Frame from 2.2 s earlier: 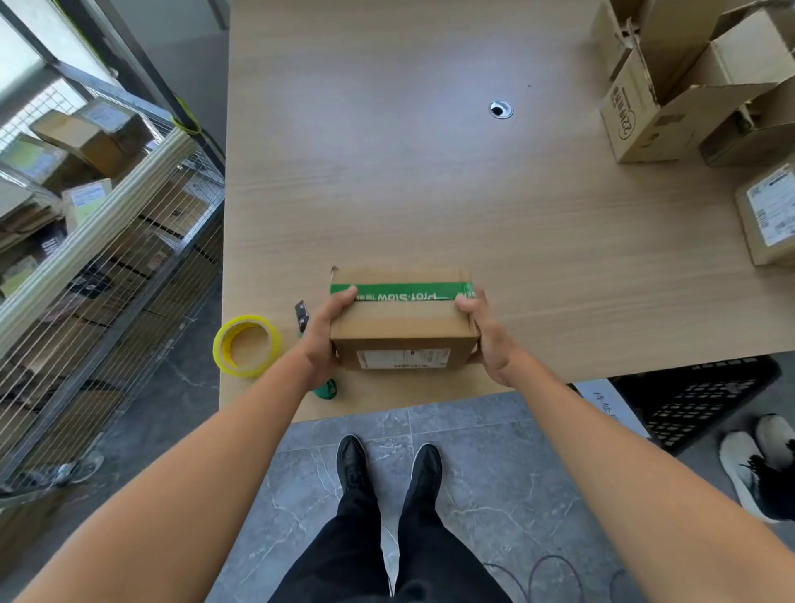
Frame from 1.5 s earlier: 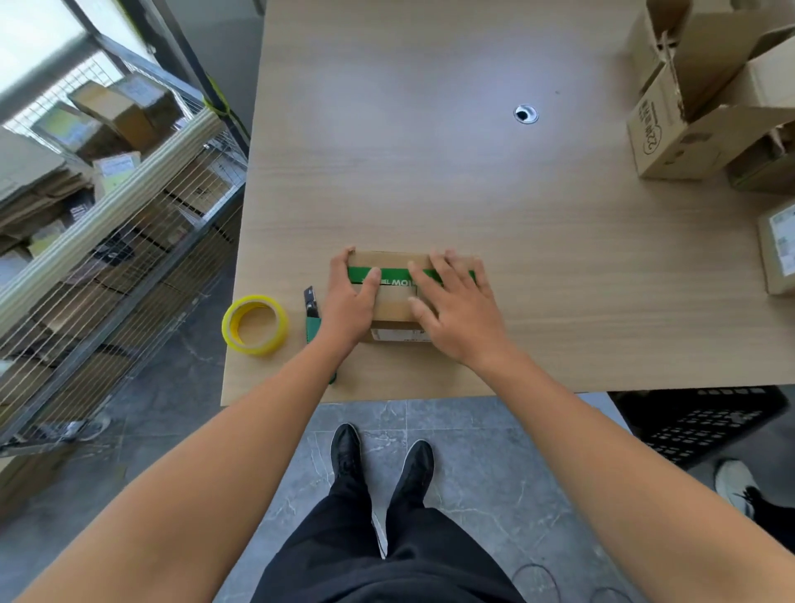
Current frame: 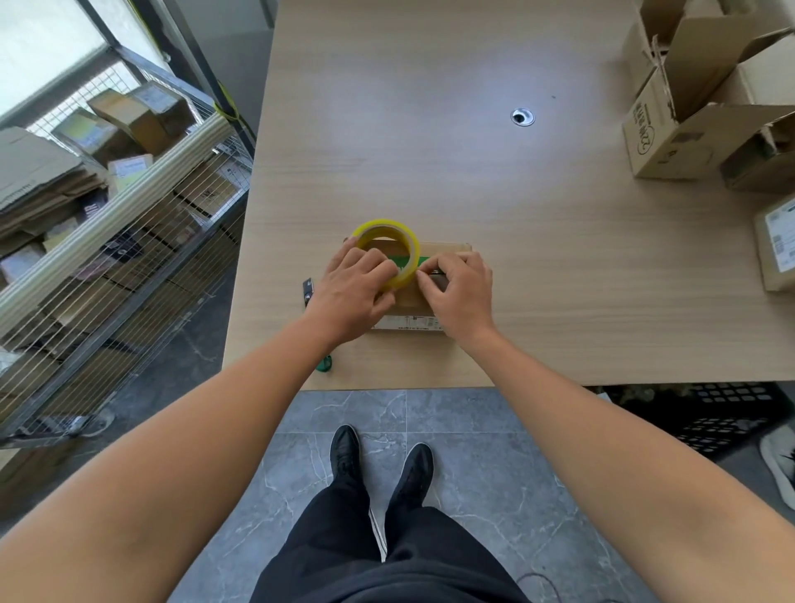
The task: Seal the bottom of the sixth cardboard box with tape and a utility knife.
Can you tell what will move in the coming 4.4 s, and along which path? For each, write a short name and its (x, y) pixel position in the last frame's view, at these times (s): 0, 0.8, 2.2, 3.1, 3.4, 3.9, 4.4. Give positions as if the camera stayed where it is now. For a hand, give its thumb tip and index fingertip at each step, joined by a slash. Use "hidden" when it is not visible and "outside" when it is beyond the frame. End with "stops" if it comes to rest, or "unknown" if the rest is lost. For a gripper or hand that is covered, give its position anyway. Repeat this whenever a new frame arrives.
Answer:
small cardboard box with green tape: (410, 293) (408, 288) (396, 287) (382, 288) (388, 267) (397, 266) (391, 271)
yellow tape roll: (385, 254) (345, 250) (340, 252) (302, 282) (324, 265) (327, 254) (327, 255)
green utility knife: (316, 331) (316, 331) (316, 331) (316, 331) (316, 331) (303, 304) (340, 346)
left hand: (391, 291)/(388, 280) (370, 279)/(353, 256) (355, 260)/(344, 244) (333, 271)/(347, 230) (346, 257)/(364, 228) (350, 252)/(372, 227) (353, 253)/(377, 230)
right hand: (420, 271)/(422, 274) (486, 271)/(486, 278) (407, 263)/(429, 224) (394, 262)/(409, 224) (401, 235)/(418, 200) (281, 328)/(299, 316) (330, 355)/(330, 362)

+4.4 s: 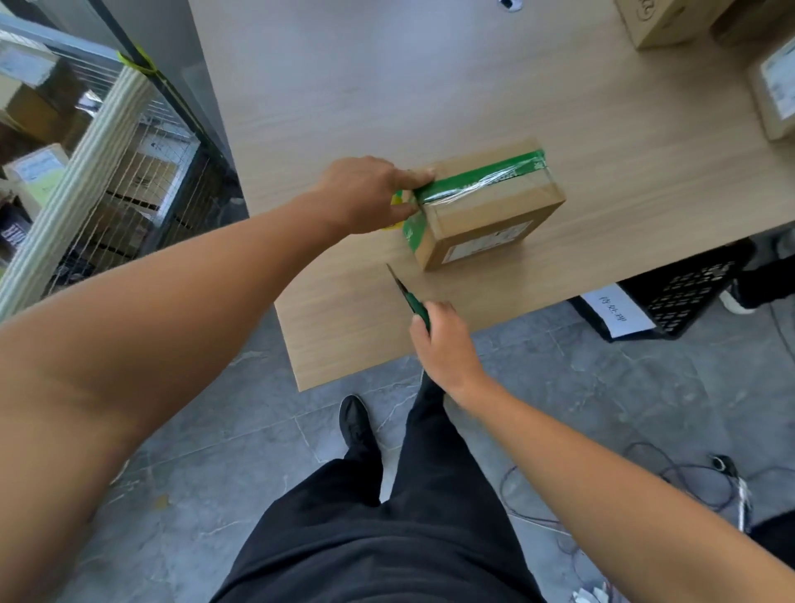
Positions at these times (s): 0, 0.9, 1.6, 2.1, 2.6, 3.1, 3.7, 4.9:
small cardboard box with green tape: (482, 206) (489, 198) (476, 200) (459, 179) (458, 186) (480, 185) (420, 184) (423, 184)
yellow tape roll: (396, 208) (389, 222) (358, 246) (368, 232) (336, 200) (396, 201) (419, 259) (495, 289)
green utility knife: (415, 305) (427, 193) (412, 225) (405, 238) (434, 218) (463, 198) (490, 165) (519, 222)
left hand: (417, 198)/(433, 166) (390, 215)/(395, 197) (385, 218)/(378, 220) (386, 229)/(379, 233) (367, 205)/(348, 200) (425, 219)/(398, 194) (444, 259)/(428, 261) (492, 263)/(513, 262)
right hand: (418, 316)/(418, 324) (436, 215)/(446, 223) (429, 243)/(438, 237) (423, 245)/(426, 210) (453, 238)/(443, 197) (462, 215)/(467, 199) (489, 184)/(491, 184) (501, 264)/(514, 278)

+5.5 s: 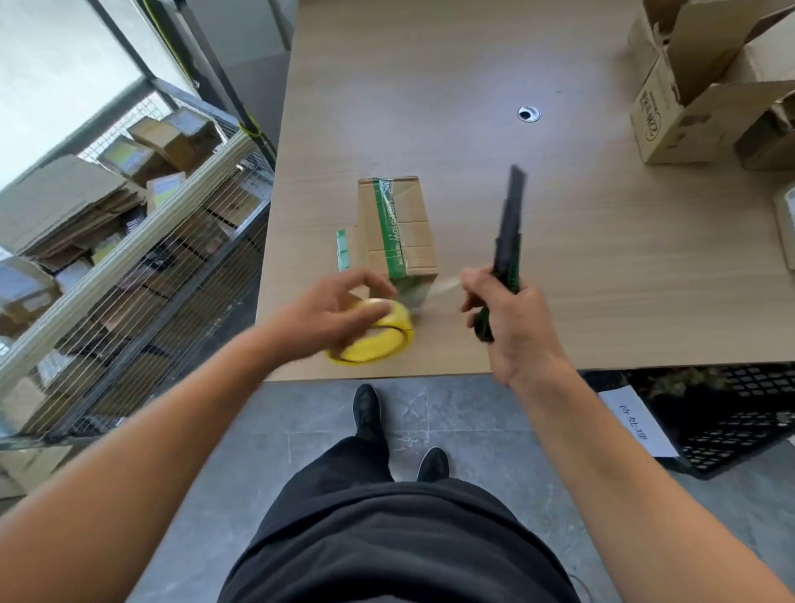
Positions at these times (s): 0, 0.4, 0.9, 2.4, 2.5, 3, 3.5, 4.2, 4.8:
small cardboard box with green tape: (393, 239) (393, 239) (393, 239) (363, 233) (363, 233) (363, 234) (357, 233) (369, 233) (348, 257)
yellow tape roll: (371, 332) (335, 291) (343, 268) (327, 293) (323, 294) (327, 277) (331, 259) (339, 258) (305, 301)
green utility knife: (506, 255) (471, 243) (447, 257) (368, 309) (368, 308) (375, 320) (399, 252) (433, 248) (433, 285)
left hand: (387, 303)/(389, 301) (368, 265)/(358, 271) (374, 267)/(366, 268) (340, 279)/(335, 276) (337, 278)/(331, 276) (318, 259)/(314, 262) (345, 272)/(338, 256) (356, 279)/(343, 261) (346, 294)/(333, 286)
right hand: (461, 273)/(467, 283) (445, 260)/(447, 269) (429, 257)/(427, 273) (347, 304)/(378, 328) (346, 302)/(377, 321) (358, 320)/(388, 335) (385, 265)/(380, 266) (414, 249)/(407, 261) (389, 287)/(406, 306)

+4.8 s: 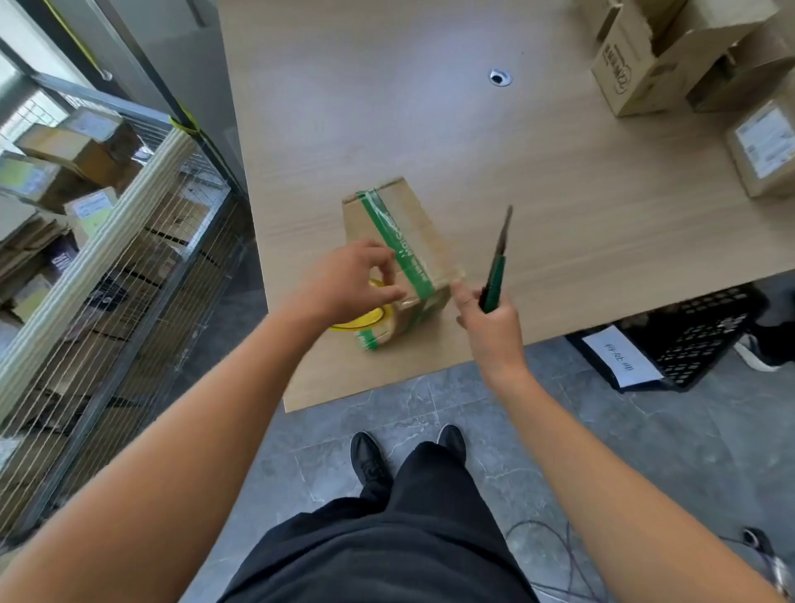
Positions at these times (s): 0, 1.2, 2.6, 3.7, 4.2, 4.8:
small cardboard box with green tape: (400, 254) (386, 241) (393, 221) (388, 201) stops
yellow tape roll: (358, 311) (313, 253) (339, 283) (381, 282) (418, 257) (335, 281)
green utility knife: (497, 267) (419, 240) (464, 169) (459, 181) (445, 176) (483, 196)
left hand: (403, 295)/(387, 289) (352, 236)/(339, 232) (377, 246)/(365, 260) (378, 246)/(397, 250) (419, 237)/(427, 217) (358, 262)/(353, 264)
right hand: (456, 278)/(463, 295) (411, 267)/(431, 248) (441, 195)/(454, 191) (444, 219)/(457, 230) (428, 226)/(437, 233) (450, 237)/(456, 244)

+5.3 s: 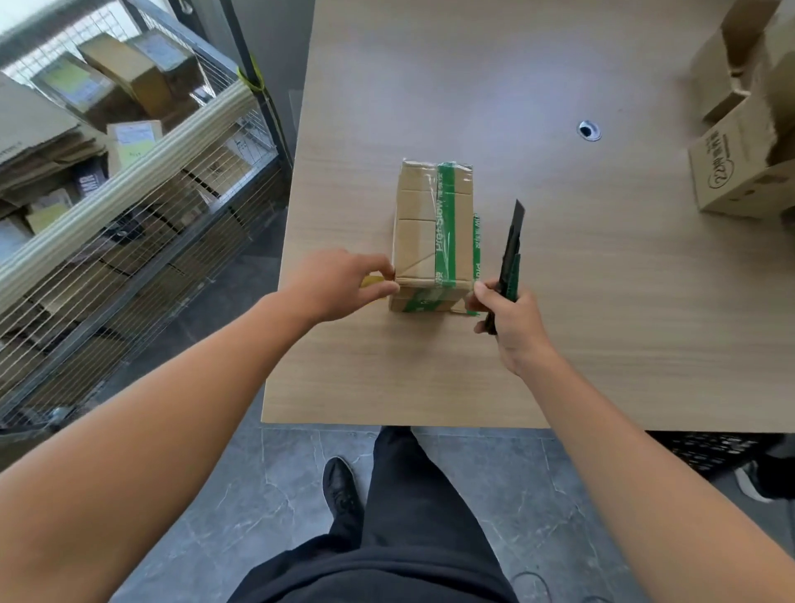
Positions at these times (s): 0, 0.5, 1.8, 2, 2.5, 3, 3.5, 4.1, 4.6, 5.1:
small cardboard box with green tape: (435, 236) (427, 213) (434, 206) (440, 209) (435, 214) (438, 211) (439, 210) (436, 210) (428, 214) (428, 214)
yellow tape roll: (370, 282) (370, 270) (389, 255) (394, 261) (391, 273) (369, 262) (372, 256) (342, 258) (305, 315) (305, 326)
green utility knife: (509, 266) (494, 264) (504, 249) (527, 225) (476, 234) (441, 299) (439, 301) (431, 306) (398, 327) (373, 333)
left hand: (398, 284)/(390, 278) (401, 270)/(387, 264) (426, 259)/(402, 257) (426, 264)/(404, 263) (394, 275)/(400, 253) (388, 266)/(380, 261) (384, 256)/(381, 258) (356, 256)/(350, 255) (343, 339)/(342, 330) (331, 351)/(337, 342)
right hand: (475, 287)/(479, 290) (469, 266)/(481, 245) (475, 249)/(474, 230) (502, 249)/(500, 240) (445, 263)/(449, 252) (437, 282)/(462, 245) (428, 280)/(459, 245) (425, 298)/(448, 329) (399, 336)/(422, 347) (368, 342)/(388, 337)

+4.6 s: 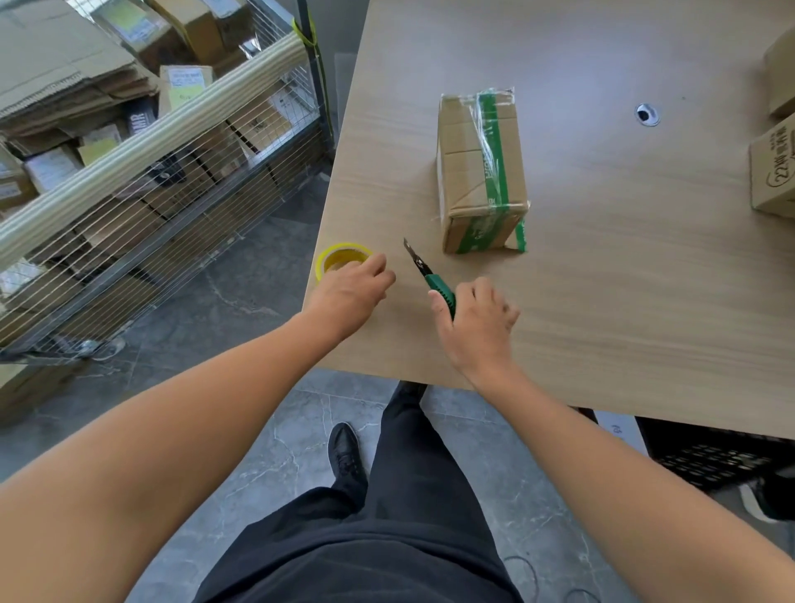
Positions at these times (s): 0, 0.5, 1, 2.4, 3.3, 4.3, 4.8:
small cardboard box with green tape: (481, 172) (481, 172) (481, 172) (504, 167) (498, 207) (507, 217) (511, 216)
green utility knife: (436, 283) (407, 290) (419, 320) stops
left hand: (379, 291)/(378, 283) (366, 302)/(372, 295) (416, 239)/(400, 216) (491, 107)/(462, 144) (443, 213)/(451, 176) (484, 282)/(457, 188) (481, 285)/(462, 196)
right hand: (437, 292)/(456, 307) (401, 299)/(421, 297) (480, 259)/(493, 248) (576, 141)/(543, 159) (546, 253)/(583, 211) (518, 235)/(533, 181) (552, 115)/(555, 137)

